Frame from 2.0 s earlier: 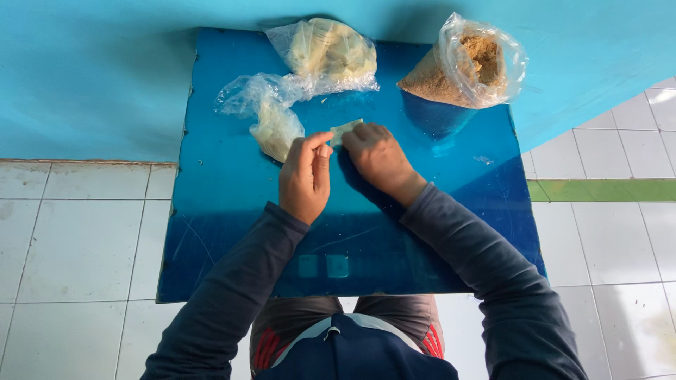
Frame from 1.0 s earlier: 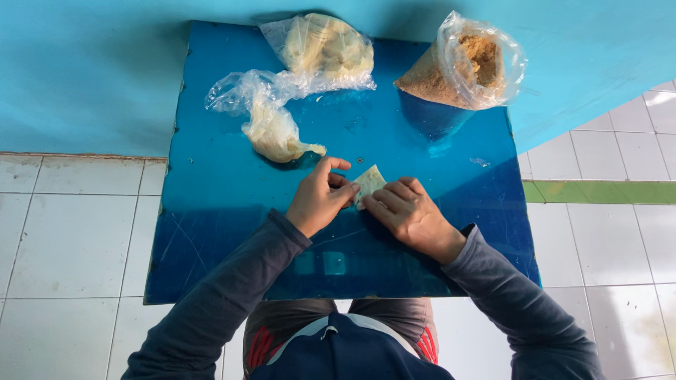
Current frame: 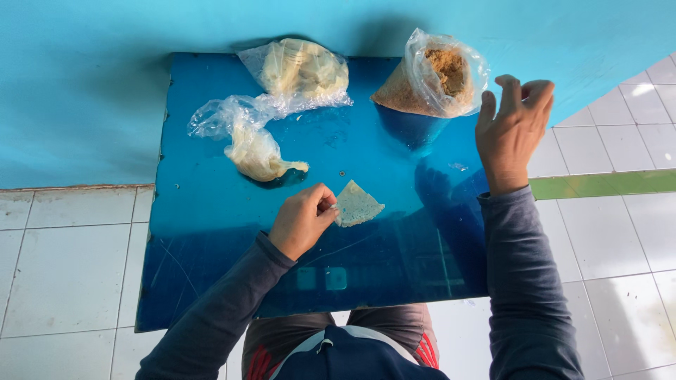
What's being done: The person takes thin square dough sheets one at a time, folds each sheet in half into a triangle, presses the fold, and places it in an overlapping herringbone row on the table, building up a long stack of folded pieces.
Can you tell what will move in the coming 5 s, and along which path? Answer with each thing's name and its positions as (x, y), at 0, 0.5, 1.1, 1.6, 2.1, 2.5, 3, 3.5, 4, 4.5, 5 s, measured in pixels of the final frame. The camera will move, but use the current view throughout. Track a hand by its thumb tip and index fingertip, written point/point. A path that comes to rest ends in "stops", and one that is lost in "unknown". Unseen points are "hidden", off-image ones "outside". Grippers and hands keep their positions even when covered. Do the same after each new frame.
clear plastic spoon: hidden hidden hidden (477, 92) (489, 89) (383, 193) (376, 203) (386, 184) (480, 83) (491, 94) (491, 94)
left hand: (338, 211)/(330, 204) (333, 211)/(325, 203) (331, 209)/(325, 203) (330, 209)/(324, 203) (329, 210)/(322, 203) (332, 209)/(323, 203) (331, 204)/(324, 199) (335, 203)/(329, 197) (343, 207)/(338, 199) (346, 216)/(344, 203) (348, 216)/(345, 209)
right hand: (485, 96)/(499, 85) (479, 84)/(477, 87) (485, 86)/(482, 83) (490, 84)/(481, 85) (515, 95)/(506, 91) (414, 190)/(406, 187) (396, 209)/(391, 202) (423, 182)/(416, 180) (498, 85)/(492, 72) (381, 221)/(375, 206) (376, 216)/(371, 206)

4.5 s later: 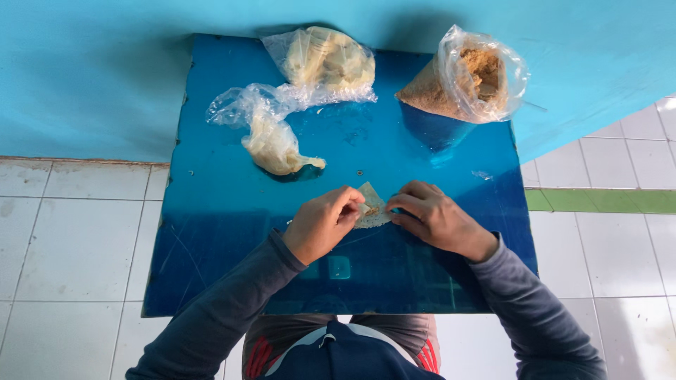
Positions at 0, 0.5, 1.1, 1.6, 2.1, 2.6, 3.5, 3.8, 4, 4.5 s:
thin dough sheet: (371, 208) (368, 207) (367, 204) (367, 202) (367, 196) (365, 196) (363, 192) stops
left hand: (358, 214)/(357, 201) (359, 214)/(358, 208) (360, 223)/(361, 212) (363, 227)/(368, 210) (365, 215)/(362, 205) (365, 201)/(358, 194) (362, 199)/(353, 194) (358, 194)/(352, 189) (359, 191)/(355, 187) (359, 192)/(349, 189)
right hand: (393, 223)/(389, 208) (389, 217)/(384, 206) (377, 217)/(377, 205) (370, 229)/(369, 213) (376, 219)/(372, 204) (371, 205)/(371, 195) (368, 214)/(369, 200) (365, 200)/(366, 193) stops

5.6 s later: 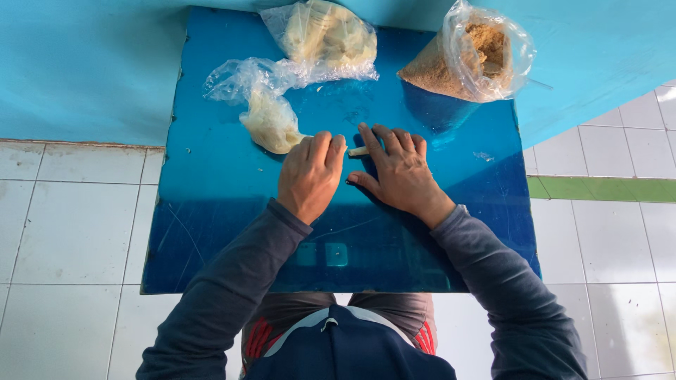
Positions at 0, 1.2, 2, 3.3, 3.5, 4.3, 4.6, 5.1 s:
plastic bag of dough sheets: (325, 39) (325, 39) (325, 39) (333, 45) (336, 47) (331, 49) (333, 51) (331, 59)
left hand: (332, 150)/(336, 135) (336, 151)/(336, 142) (283, 114)/(283, 104) (285, 101)/(275, 83) (321, 106)/(325, 66) (321, 89)/(319, 81) (317, 92)/(313, 85) (260, 58)/(252, 52)
right hand: (349, 179)/(364, 128) (541, 253)/(540, 240) (623, 163)/(618, 161) (380, 7)/outside (397, 9)/(395, 8) (363, 87)/(343, 64) (347, 71)/(338, 43) (300, 60)/(278, 22)

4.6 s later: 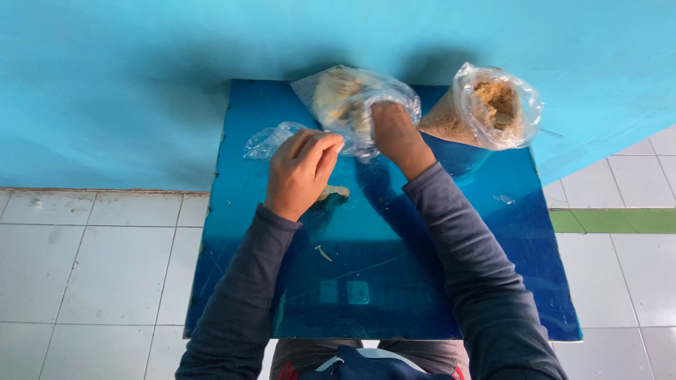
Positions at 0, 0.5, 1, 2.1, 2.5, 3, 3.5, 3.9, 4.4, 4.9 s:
small plastic bag of paste: (272, 148) (272, 148) (272, 148) (272, 148) (272, 148) (272, 148) (272, 148) (272, 148) (289, 167) (243, 174)
stack of dough sheets: hidden hidden (367, 121) (362, 252) (362, 252) (362, 252) (362, 252) (362, 252) (355, 237) (370, 224)
left hand: (340, 144)/(337, 138) (292, 119)/(286, 115) (290, 112)/(284, 108) (360, 45)/(351, 65) (348, 136)/(302, 82) (347, 83)/(346, 77) (335, 128)/(318, 121) (323, 107)/(314, 91) (317, 196)/(318, 155) (281, 193)/(262, 155)
right hand: (367, 121)/(357, 99) (324, 115)/(305, 85) (341, 113)/(340, 90) (428, 80)/(427, 60) (359, 136)/(393, 104) (379, 98)/(379, 93) (368, 134)/(364, 123) (391, 160)/(391, 132) (345, 282)/(335, 255) (365, 247)/(358, 228)

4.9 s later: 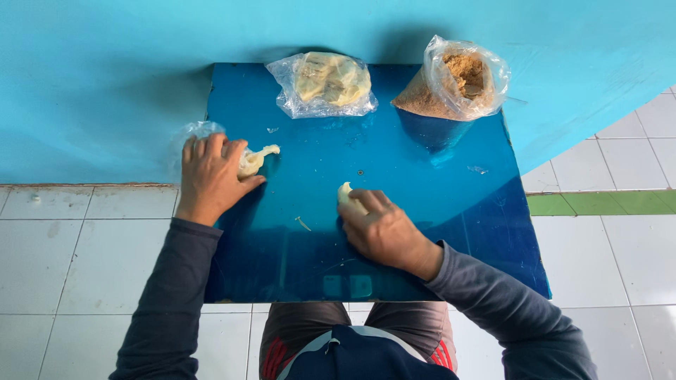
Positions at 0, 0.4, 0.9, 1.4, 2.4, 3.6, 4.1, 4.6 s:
stack of dough sheets: (350, 199) (368, 170) (335, 186) (341, 194) (342, 187) (352, 211) (344, 204) (314, 176)
thin dough sheet: hidden hidden hidden hidden hidden (361, 190) (375, 172) (341, 139)
left hand: (267, 176)/(246, 138) (350, 197)/(360, 203) (333, 183)/(339, 175) (329, 186)/(335, 179) (334, 199)/(341, 175) (348, 206)/(351, 196) (338, 199)/(341, 190) (302, 170)/(302, 161)
right hand: (349, 226)/(341, 206) (389, 162)/(388, 143) (366, 198)/(363, 176) (353, 214)/(348, 195) (360, 204)/(359, 186) (371, 196)/(365, 185) (388, 159)/(382, 160) (338, 135)/(340, 131)

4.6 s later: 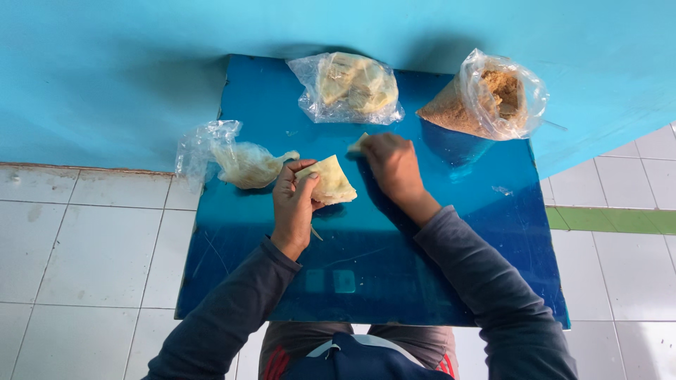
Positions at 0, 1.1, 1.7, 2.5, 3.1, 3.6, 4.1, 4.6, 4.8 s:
stack of dough sheets: (328, 182) (359, 199) (356, 203) (356, 210) (358, 212) (353, 211) (355, 208) (350, 203) (348, 200)
thin dough sheet: hidden hidden (350, 192) (350, 197) (353, 201) (350, 199) (370, 188) (406, 149) (386, 128)
left hand: (314, 173)/(314, 164) (347, 204)/(352, 184) (349, 205)/(349, 187) (353, 209)/(350, 192) (357, 213)/(353, 196) (353, 209)/(350, 192) (348, 205)/(346, 192) (344, 198)/(339, 187) (341, 196)/(336, 184)
right hand: (355, 141)/(357, 136) (355, 220)/(357, 191) (365, 203)/(358, 195) (366, 202)/(360, 200) (365, 200)/(365, 198) (360, 214)/(358, 190) (379, 182)/(373, 176) (412, 135)/(408, 131) (383, 128)/(384, 122)

